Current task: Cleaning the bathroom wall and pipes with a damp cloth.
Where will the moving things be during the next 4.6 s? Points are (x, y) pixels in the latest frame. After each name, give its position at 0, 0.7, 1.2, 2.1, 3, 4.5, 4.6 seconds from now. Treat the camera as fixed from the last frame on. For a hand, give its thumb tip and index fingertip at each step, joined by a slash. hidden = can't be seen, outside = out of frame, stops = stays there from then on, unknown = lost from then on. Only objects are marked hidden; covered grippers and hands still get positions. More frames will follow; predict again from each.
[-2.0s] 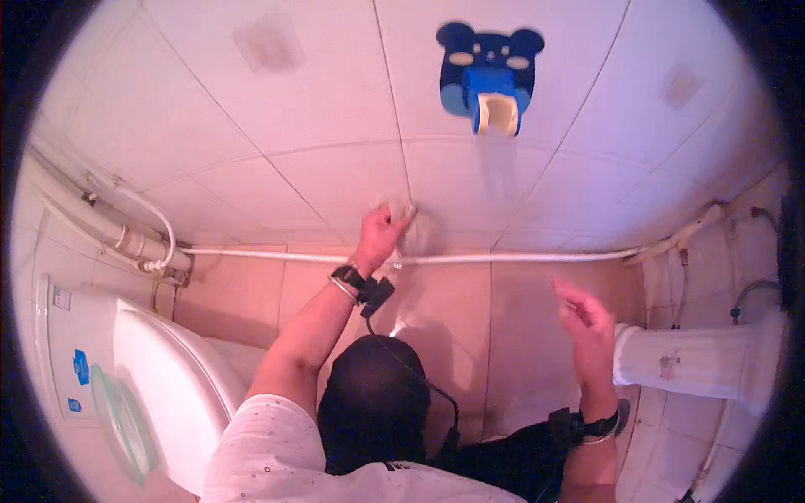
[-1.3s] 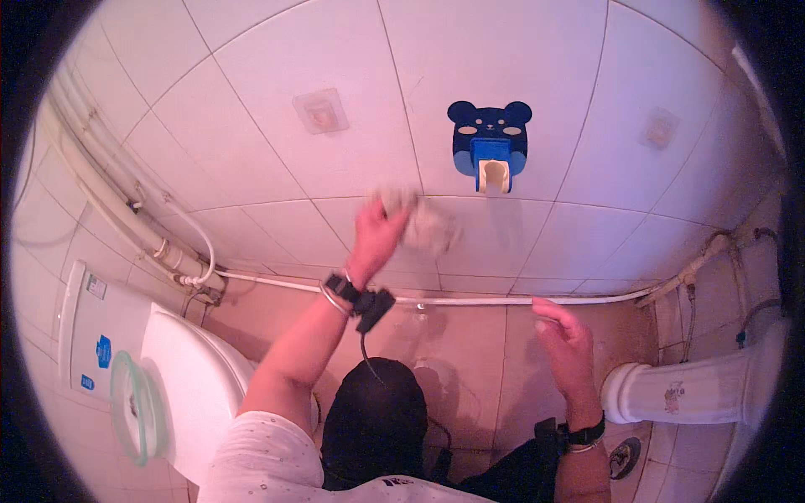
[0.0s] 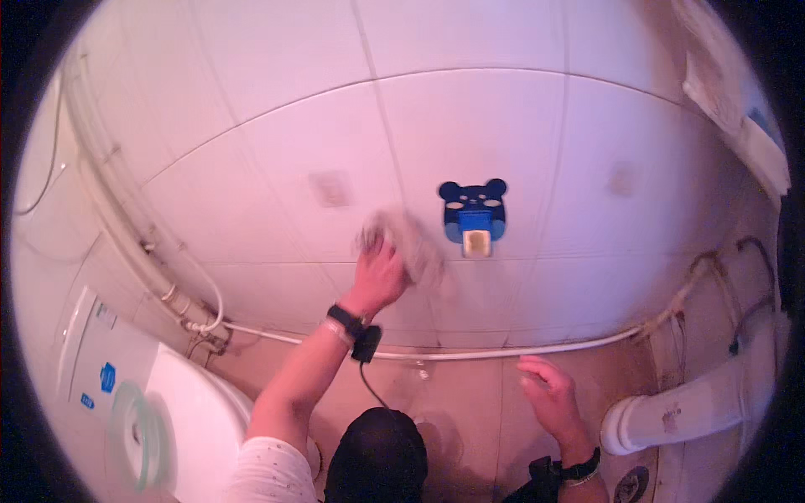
beige cleaning cloth: (406, 245) (250, 218) (332, 126) (373, 328) (359, 269) (372, 330) (369, 324)
left hand: (410, 262)/(413, 230) (262, 197)/(241, 186) (352, 117)/(340, 103) (370, 330)/(371, 321) (384, 283)/(391, 271) (363, 317)/(359, 322) (362, 313)/(358, 318)
right hand: (525, 383)/(524, 365) (507, 381)/(502, 367) (500, 379)/(497, 363) (520, 388)/(517, 378) (519, 390)/(516, 380) (505, 383)/(505, 377) (508, 382)/(509, 376)

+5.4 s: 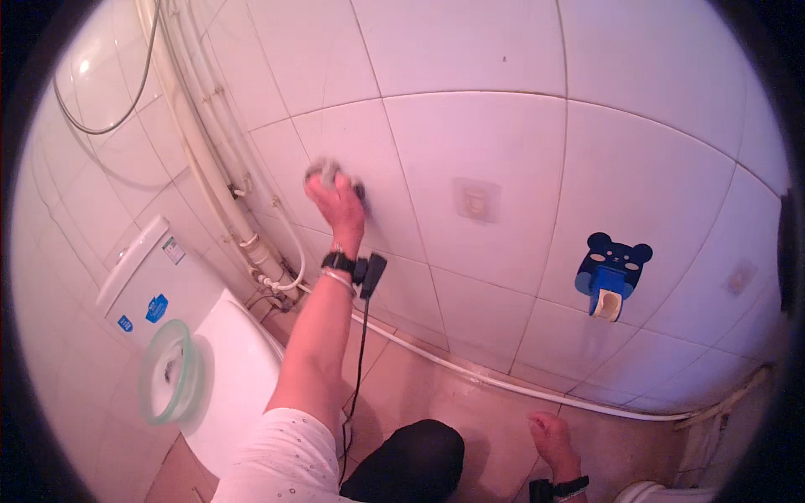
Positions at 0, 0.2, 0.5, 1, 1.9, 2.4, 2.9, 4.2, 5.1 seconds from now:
beige cleaning cloth: (332, 176) (351, 243) (338, 207) (303, 83) (294, 196) (277, 198) (367, 320) (434, 335) (452, 353)
left hand: (341, 171)/(322, 163) (347, 232)/(337, 233) (321, 188)/(329, 199) (338, 96)/(308, 81) (317, 174)/(299, 174) (305, 185)/(295, 175) (373, 310)/(383, 307) (422, 316)/(436, 316) (428, 326)/(440, 323)
right hand: (534, 420)/(534, 416) (532, 426)/(534, 418) (531, 423)/(531, 416) (530, 427)/(529, 421) (529, 432)/(530, 424) (530, 438)/(530, 432) (531, 458)/(532, 452) (536, 447)/(540, 438) (540, 445)/(541, 435)

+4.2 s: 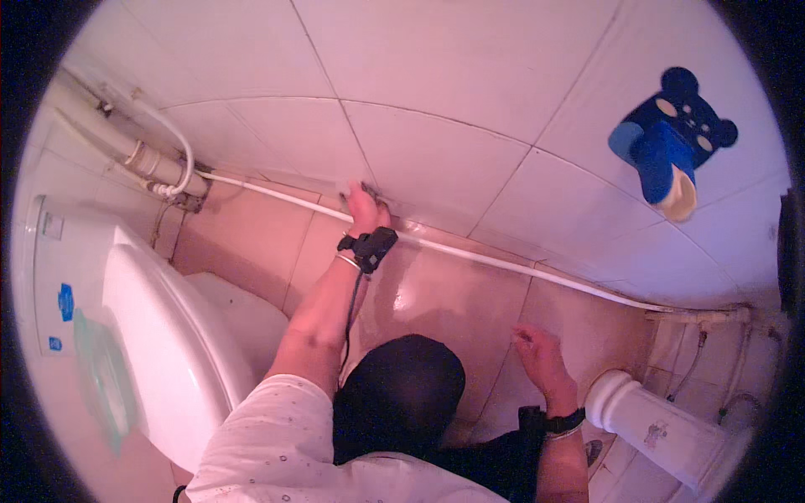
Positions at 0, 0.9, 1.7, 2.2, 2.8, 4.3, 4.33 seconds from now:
beige cleaning cloth: (371, 197) (396, 216) outside (371, 137) (278, 3) (447, 201) (452, 201)
left hand: (352, 176)/(370, 172) (362, 187)/(377, 180) outside (421, 142)/(397, 111) outside (465, 217)/(454, 209) (465, 216)/(454, 209)
right hand: (517, 339)/(519, 327) (521, 337)/(520, 323) (519, 310)/(515, 296) (522, 322)/(521, 308) (527, 327)/(525, 314) (534, 351)/(534, 336) (534, 351)/(534, 336)

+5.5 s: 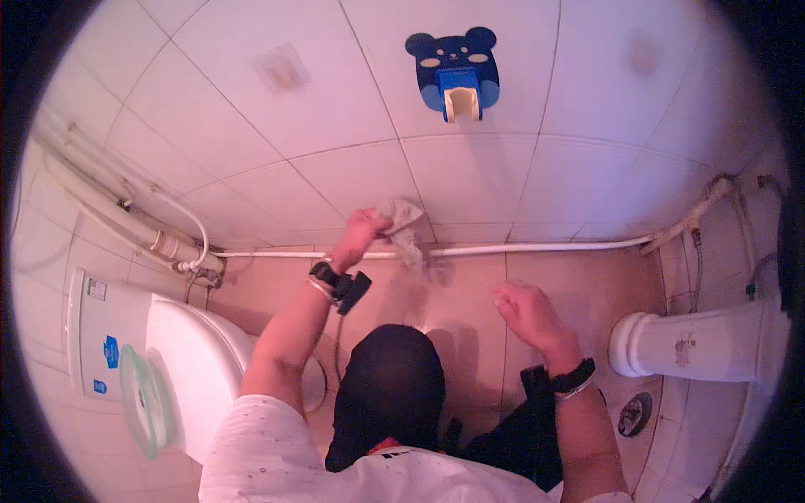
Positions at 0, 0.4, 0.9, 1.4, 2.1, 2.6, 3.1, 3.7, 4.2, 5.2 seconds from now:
beige cleaning cloth: (401, 226) (404, 221) (449, 232) (492, 211) (520, 244) (494, 262) (258, 86) outside hidden (253, 155)
left hand: (385, 220)/(384, 225) (359, 185)/(404, 178) (402, 178)/(435, 186) (493, 246)/(503, 217) (483, 251)/(473, 183) (473, 242)/(482, 225) (215, 70)/(229, 69) (337, 23)/outside unknown
right hand: (498, 299)/(494, 288) (473, 269)/(476, 239) (500, 248)/(490, 230) (518, 232)/(492, 222) (554, 233)/(511, 209) (487, 260)/(462, 226) (493, 240)/(458, 228) (465, 250)/(450, 246) (463, 253)/(455, 251) (442, 217)/(436, 199)

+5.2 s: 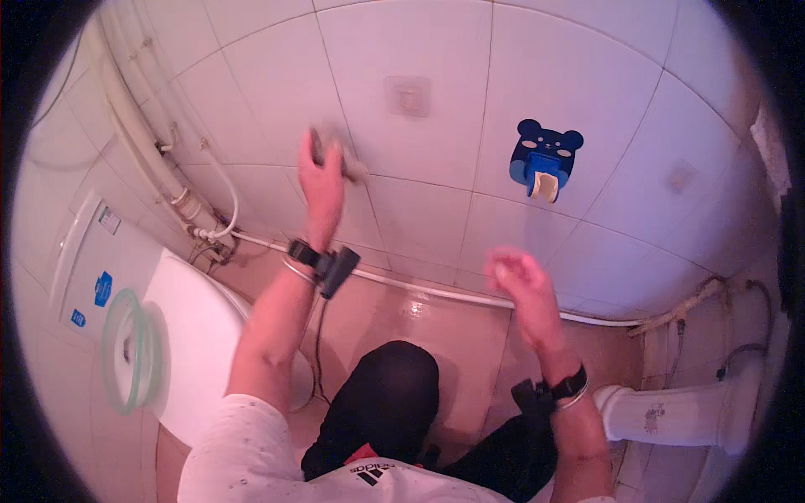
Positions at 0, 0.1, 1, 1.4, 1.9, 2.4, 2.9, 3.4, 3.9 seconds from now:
beige cleaning cloth: (335, 153) (318, 75) (389, 201) (301, 139) (384, 212) (392, 186) (384, 126) (418, 247) (375, 168)
left hand: (330, 140)/(311, 125) (333, 78)/(307, 54) (384, 203)/(380, 185) (314, 140)/(293, 136) (374, 199)/(362, 197) (394, 187)/(379, 175) (398, 139)/(382, 126) (418, 244)/(414, 233) (381, 166)/(363, 156)
right hand: (496, 267)/(492, 250) (500, 231)/(502, 205) (441, 185)/(437, 173) (421, 175)/(416, 164) (417, 241)/(422, 217) (436, 235)/(435, 226) (466, 265)/(462, 259) (468, 260)/(462, 255) (480, 281)/(475, 276)

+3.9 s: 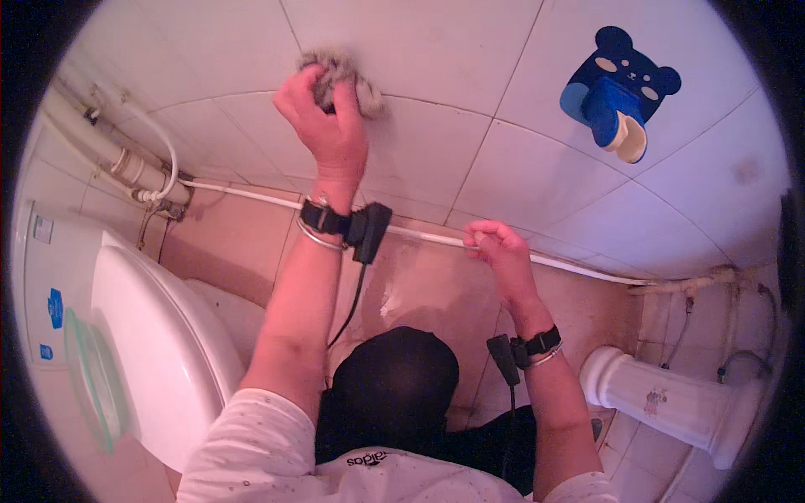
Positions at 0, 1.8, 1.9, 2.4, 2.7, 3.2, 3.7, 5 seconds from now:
beige cleaning cloth: (340, 83) (288, 172) (288, 172) (512, 245) (490, 243) (466, 212) (388, 212) (594, 245)
left hand: (349, 80)/(322, 68) (296, 170)/(294, 172) (294, 174)/(291, 176) (519, 258)/(518, 256) (476, 227)/(484, 239) (463, 202)/(461, 208) (369, 193)/(384, 201) (583, 237)/(579, 240)
right hand: (484, 231)/(476, 224) (481, 273)/(473, 267) (478, 274)/(470, 267) (544, 301)/(538, 294) (534, 279)/(528, 271) (521, 284)/(516, 276) (501, 276)/(495, 271) (568, 297)/(565, 289)

